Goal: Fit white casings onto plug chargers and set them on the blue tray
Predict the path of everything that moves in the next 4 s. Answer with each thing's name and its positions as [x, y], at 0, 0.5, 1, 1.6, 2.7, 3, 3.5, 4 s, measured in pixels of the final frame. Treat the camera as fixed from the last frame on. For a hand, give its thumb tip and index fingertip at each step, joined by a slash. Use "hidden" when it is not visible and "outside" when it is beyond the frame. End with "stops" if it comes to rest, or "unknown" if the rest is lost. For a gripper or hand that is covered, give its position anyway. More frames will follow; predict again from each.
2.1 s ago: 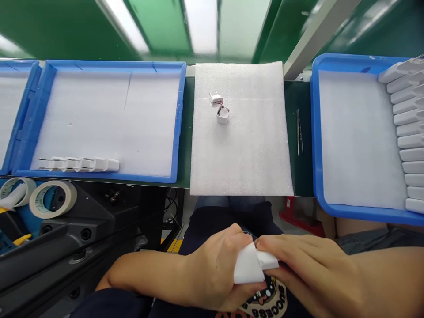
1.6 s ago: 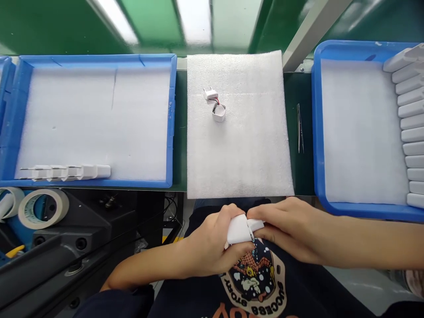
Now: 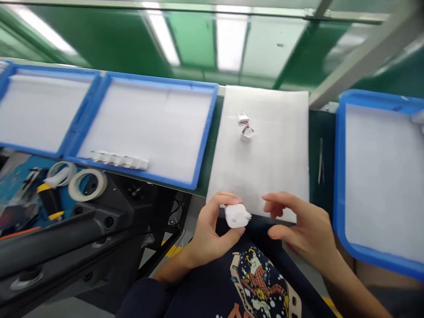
white plug charger: [237, 216] [156, 175] [155, 171] [148, 165] stops
white plug charger: [246, 131] [246, 131] [246, 131] [252, 181] [267, 233] [267, 233] [268, 238] [269, 240]
left hand: [243, 227]/[237, 205] [152, 177]/[140, 175] [151, 173]/[137, 172] [253, 196]/[250, 175] [273, 250]/[271, 236] [268, 246]/[271, 232] [269, 250]/[269, 238] [275, 252]/[272, 240]
right hand: [270, 233]/[263, 203] [269, 185]/[267, 186] [240, 153]/[256, 127] [254, 194]/[265, 173] [285, 237]/[279, 230] [284, 235]/[278, 229] [282, 241]/[276, 240] [279, 244]/[274, 243]

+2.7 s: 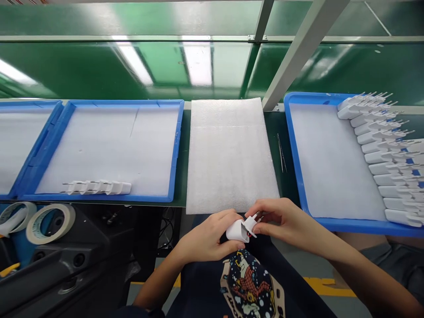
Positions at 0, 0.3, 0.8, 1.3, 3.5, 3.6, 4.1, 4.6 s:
white plug charger: [240, 231] [240, 231] [241, 235] [241, 237] [130, 192] stops
left hand: [245, 245]/[245, 232] [242, 243]/[244, 229] [244, 246]/[244, 235] [248, 246]/[246, 235] [142, 193]/[137, 195] [164, 182]/[168, 183] [224, 133]/[222, 139] [226, 140]/[224, 145]
right hand: [251, 229]/[247, 225] [251, 227]/[247, 224] [251, 234]/[248, 234] [249, 238]/[248, 238] unknown

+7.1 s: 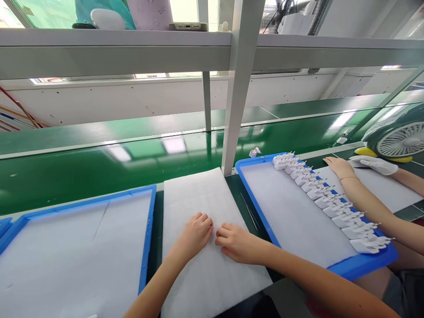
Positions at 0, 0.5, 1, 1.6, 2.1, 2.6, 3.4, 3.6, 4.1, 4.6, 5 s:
white plug charger: [254, 153] [254, 153] [254, 153] [254, 153] [254, 153] [206, 168] [212, 230] [218, 233] [223, 235] [226, 239] [226, 241]
left hand: [211, 225]/[212, 230] [211, 226]/[211, 233] [212, 226]/[211, 234] [212, 227]/[210, 235] [210, 236]/[213, 232] [213, 234]/[212, 235] [220, 232]/[216, 220] [229, 243]/[222, 229] [230, 249]/[231, 234] [235, 255]/[233, 240] [237, 256]/[234, 242]
right hand: [224, 248]/[224, 249] [225, 249]/[224, 251] [225, 249]/[223, 253] [225, 249]/[223, 254] [224, 257]/[227, 259] [204, 169]/[206, 164] [217, 233]/[217, 217] [235, 223]/[232, 219] [241, 231]/[234, 226] [239, 237]/[236, 235] [241, 240]/[236, 234]

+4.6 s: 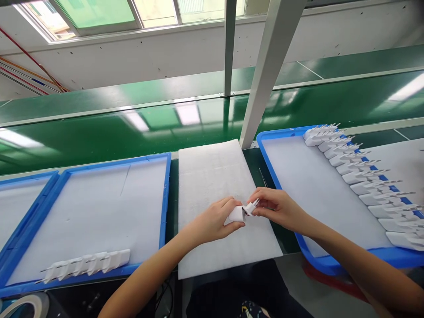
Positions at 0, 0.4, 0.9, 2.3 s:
white plug charger: [239, 213] [240, 215] [239, 215] [238, 204]
left hand: [245, 226]/[244, 212] [248, 228]/[245, 214] [246, 226]/[246, 213] [243, 210]/[245, 205]
right hand: [252, 211]/[249, 209] [254, 214]/[249, 208] [252, 214]/[249, 210] [242, 201]/[240, 201]

